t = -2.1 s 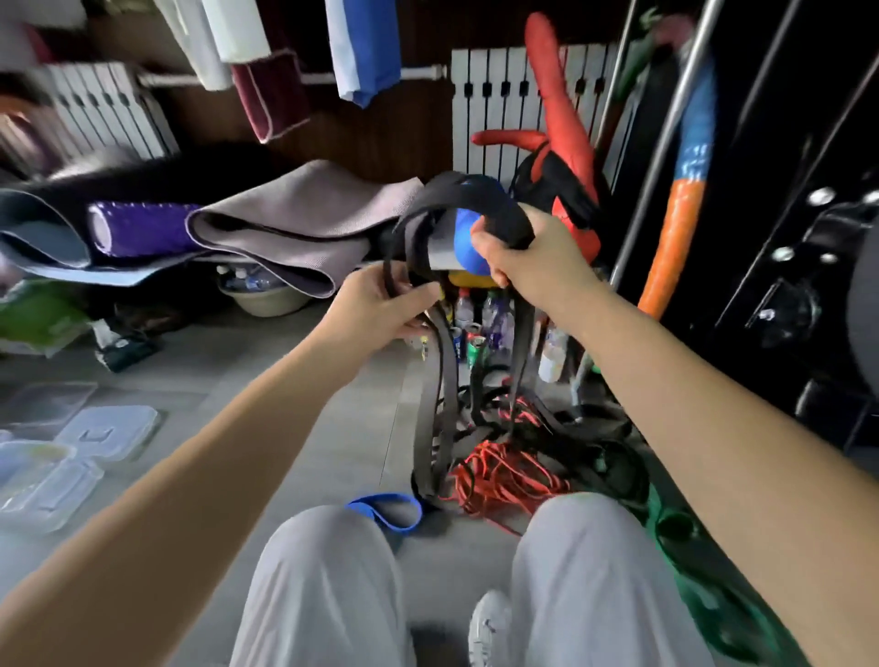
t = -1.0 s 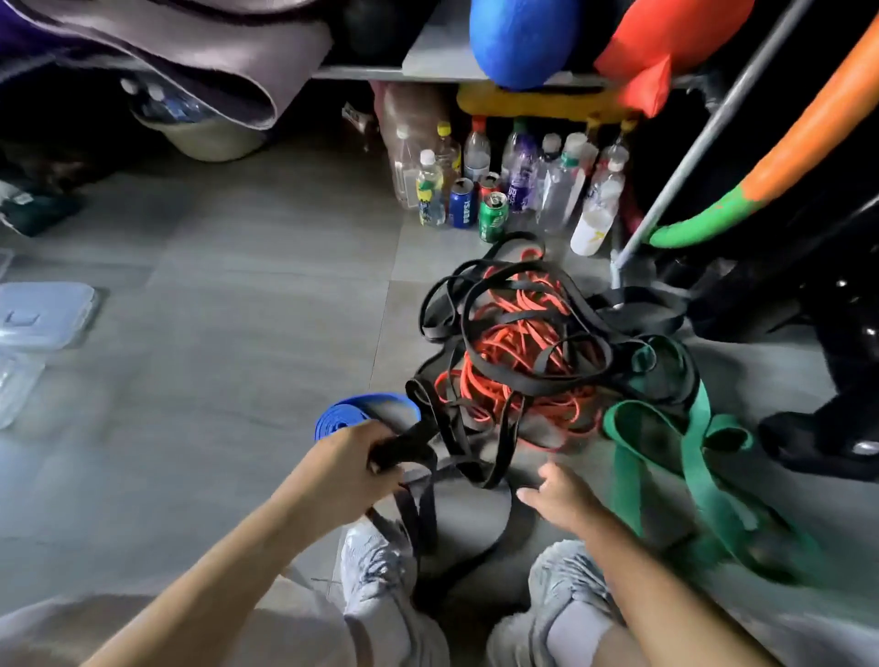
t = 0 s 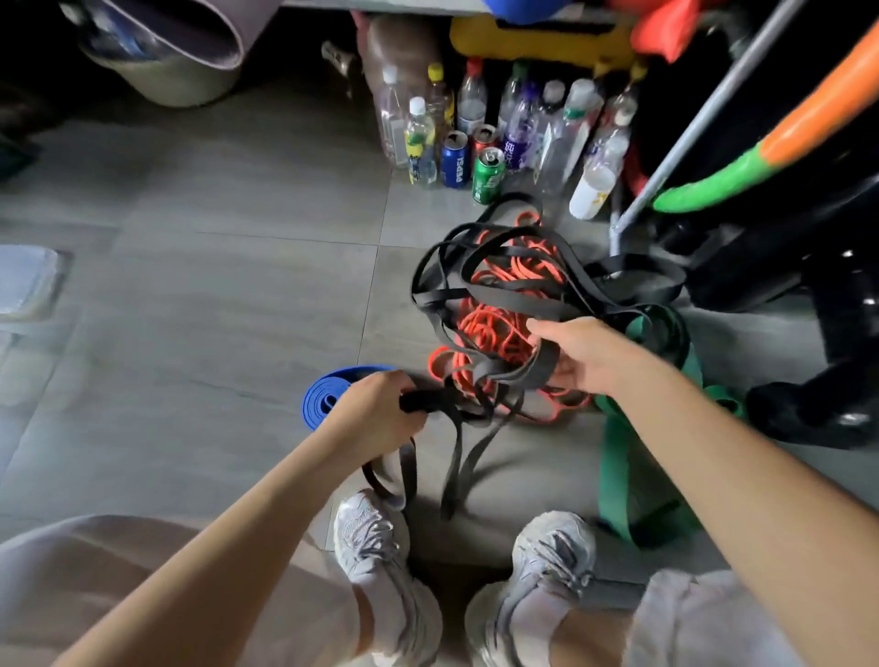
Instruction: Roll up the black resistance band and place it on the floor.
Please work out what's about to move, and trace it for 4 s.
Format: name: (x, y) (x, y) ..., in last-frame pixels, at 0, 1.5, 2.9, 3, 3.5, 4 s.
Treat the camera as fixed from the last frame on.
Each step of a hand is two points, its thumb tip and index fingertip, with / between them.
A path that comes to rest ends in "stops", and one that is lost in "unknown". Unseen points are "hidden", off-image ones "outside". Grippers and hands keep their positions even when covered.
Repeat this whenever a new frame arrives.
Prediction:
black resistance band: (429, 410) (495, 443) (488, 434) (463, 420) (392, 474) (401, 445)
tangled black resistance band: (511, 309) (721, 572) (721, 572) (721, 572) (499, 298) (499, 304)
left hand: (417, 407)/(416, 409) (484, 446)/(491, 448) (558, 406)/(501, 396) (489, 385)/(462, 414) (404, 504)/(380, 509) (414, 456)/(403, 461)
right hand: (517, 327)/(526, 341) (471, 529)/(448, 444) (467, 322)/(501, 348) (472, 327)/(473, 359) (488, 399)/(501, 414) (470, 409)/(501, 398)

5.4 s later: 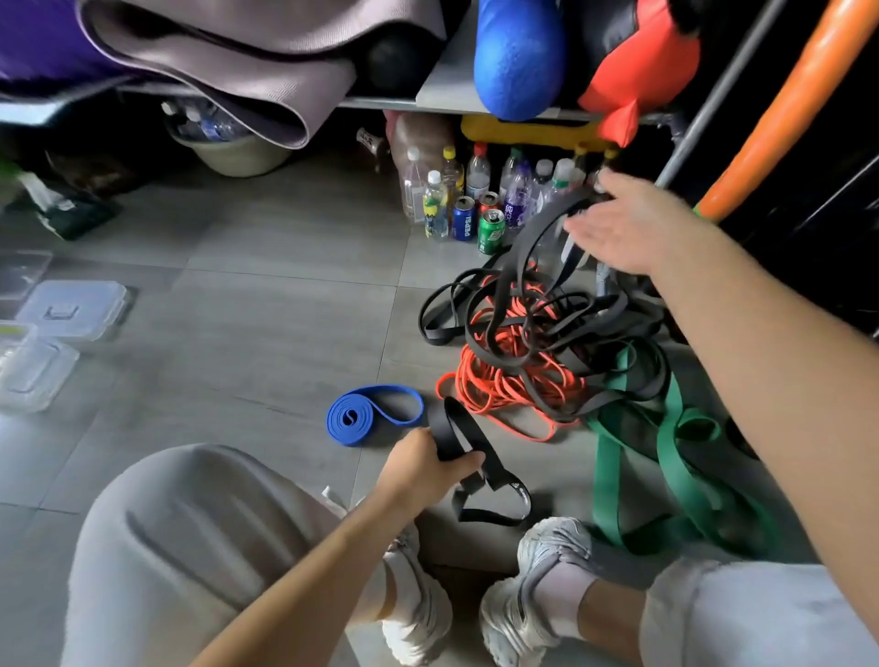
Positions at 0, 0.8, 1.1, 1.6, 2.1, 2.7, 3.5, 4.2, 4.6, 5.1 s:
black resistance band: (470, 454) (498, 460) (478, 477) (466, 521) (457, 521) (461, 527) (473, 534) (472, 525) (459, 487) (463, 483)
tangled black resistance band: (529, 282) outside stops
left hand: (478, 455)/(459, 468) (493, 492)/(513, 459) (501, 518)/(502, 453) (454, 542)/(449, 459) (445, 557)/(429, 504) (428, 539)/(444, 510) (460, 553)/(478, 507) (457, 565)/(472, 479) (419, 501)/(427, 457) (447, 499)/(469, 435)
right hand: (588, 176)/(574, 206) (482, 520)/(471, 447) (453, 521)/(440, 490) (449, 545)/(445, 522) (450, 566)/(440, 516) (456, 557)/(449, 534) (460, 555)/(457, 532) (469, 548)/(456, 514) (463, 566)/(464, 499) (461, 516)/(451, 464)

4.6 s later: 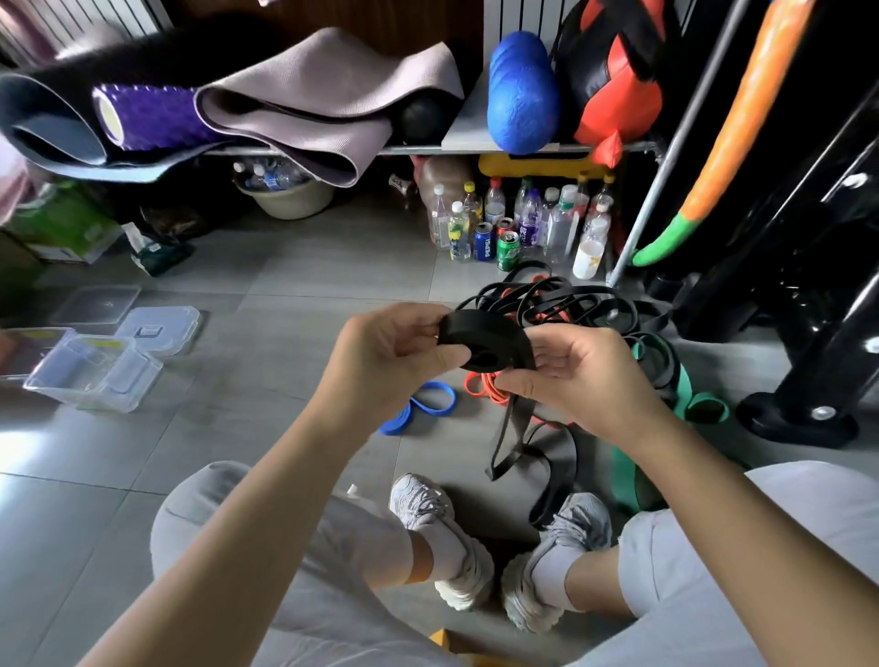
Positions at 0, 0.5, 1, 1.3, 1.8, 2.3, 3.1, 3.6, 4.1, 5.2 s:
black resistance band: (486, 340) (489, 355) (485, 301) (481, 337) (491, 278) (491, 296) (486, 291) (483, 302) (479, 293) (489, 317)
left hand: (462, 355)/(467, 319) (479, 362)/(492, 323) (463, 319)/(469, 294) (474, 342)/(488, 308) (477, 293)/(481, 267) (474, 299)/(495, 273) (467, 292)/(482, 264) (476, 300)/(486, 270) (471, 305)/(464, 271) (474, 327)/(485, 297)
right hand: (491, 387)/(490, 347) (489, 375)/(481, 346) (497, 335)/(496, 298) (488, 358)/(478, 326) (497, 316)/(501, 286) (504, 338)/(503, 304) (492, 334)/(491, 295) (485, 329)/(485, 303) (498, 319)/(497, 288) (503, 355)/(499, 319)

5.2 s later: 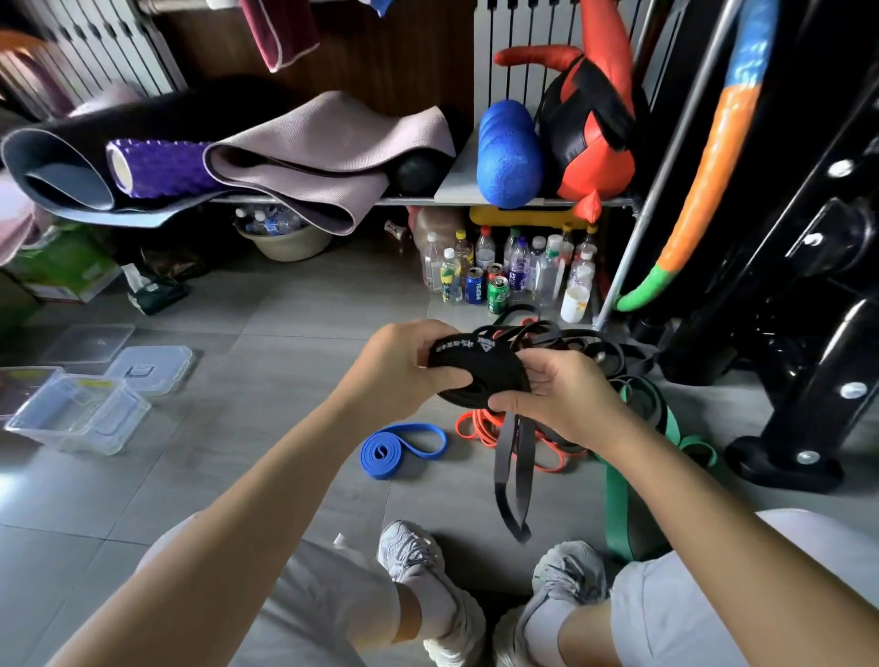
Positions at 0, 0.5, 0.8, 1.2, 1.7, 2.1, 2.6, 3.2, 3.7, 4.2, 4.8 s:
black resistance band: (475, 369) (484, 381) (478, 371) (488, 371) (477, 361) (471, 377) (482, 383) (491, 405) (428, 328) (370, 331) (360, 358)
left hand: (461, 377)/(471, 350) (476, 393)/(494, 329) (456, 373)/(469, 347) (475, 391)/(472, 326) (461, 366)/(467, 331) (455, 388)/(435, 327) (465, 380)/(480, 323) (469, 405)/(506, 335) (413, 337)/(411, 259) (357, 337)/(346, 267) (344, 363)/(339, 302)
right hand: (489, 404)/(484, 371) (474, 397)/(477, 380) (496, 403)/(491, 372) (496, 386)/(496, 359) (505, 394)/(501, 361) (492, 401)/(492, 373) (501, 395)/(492, 352) (489, 402)/(503, 349) (486, 458)/(487, 448) (491, 440)/(484, 437) (532, 438)/(522, 426)

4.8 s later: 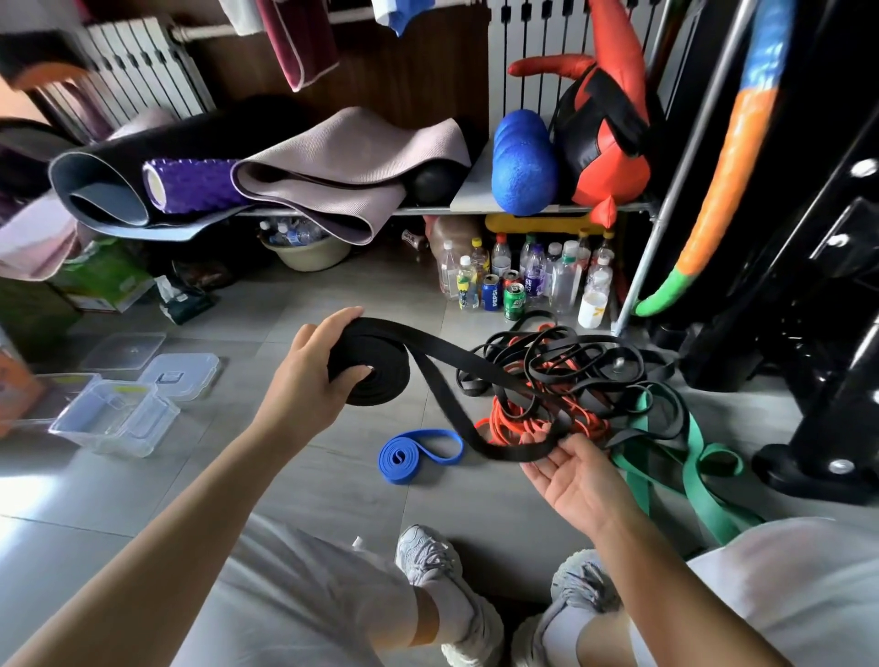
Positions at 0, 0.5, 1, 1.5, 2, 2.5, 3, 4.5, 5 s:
black resistance band: (378, 362) (406, 377) (461, 401) (477, 424) (490, 406) (510, 432) (503, 420) (414, 271) (426, 374)
left hand: (363, 366)/(358, 308) (386, 381)/(397, 323) (442, 400)/(458, 341) (469, 421)/(472, 399) (466, 409)/(468, 385) (494, 418)/(519, 374) (487, 418)/(485, 383) (415, 280)/(403, 244) (413, 371)/(405, 370)
right hand: (547, 441)/(537, 430) (549, 442)/(538, 449) (476, 412)/(472, 375) (488, 428)/(482, 404) (523, 423)/(515, 388) (509, 428)/(511, 394) (532, 419)/(529, 395) (429, 279)/(454, 234) (428, 382)/(448, 373)

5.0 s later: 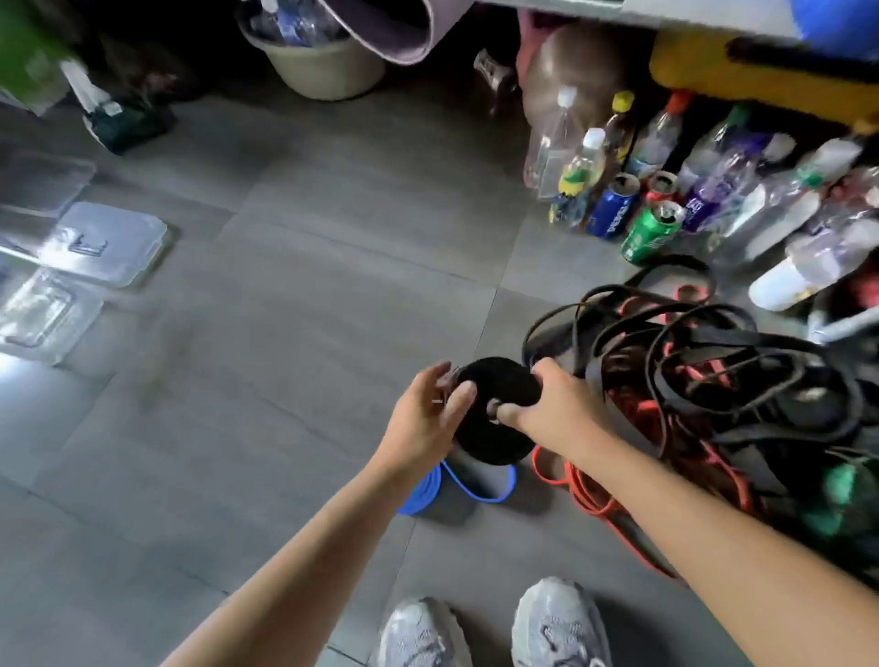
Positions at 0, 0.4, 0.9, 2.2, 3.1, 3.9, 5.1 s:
black resistance band: (494, 410) (502, 415) (475, 437) (499, 452) stops
blue resistance band: (439, 487) (413, 471) (416, 481) (464, 489) outside stops
tangled black resistance band: (687, 364) (687, 364) (687, 364) (704, 380) outside outside hidden
left hand: (468, 386)/(450, 365) (466, 455)/(461, 427) (460, 525)/(458, 511) (491, 468)/(490, 418) outside unknown
right hand: (489, 403)/(532, 390) (502, 415)/(531, 412) (481, 435)/(509, 416) (696, 453)/(703, 404) unknown

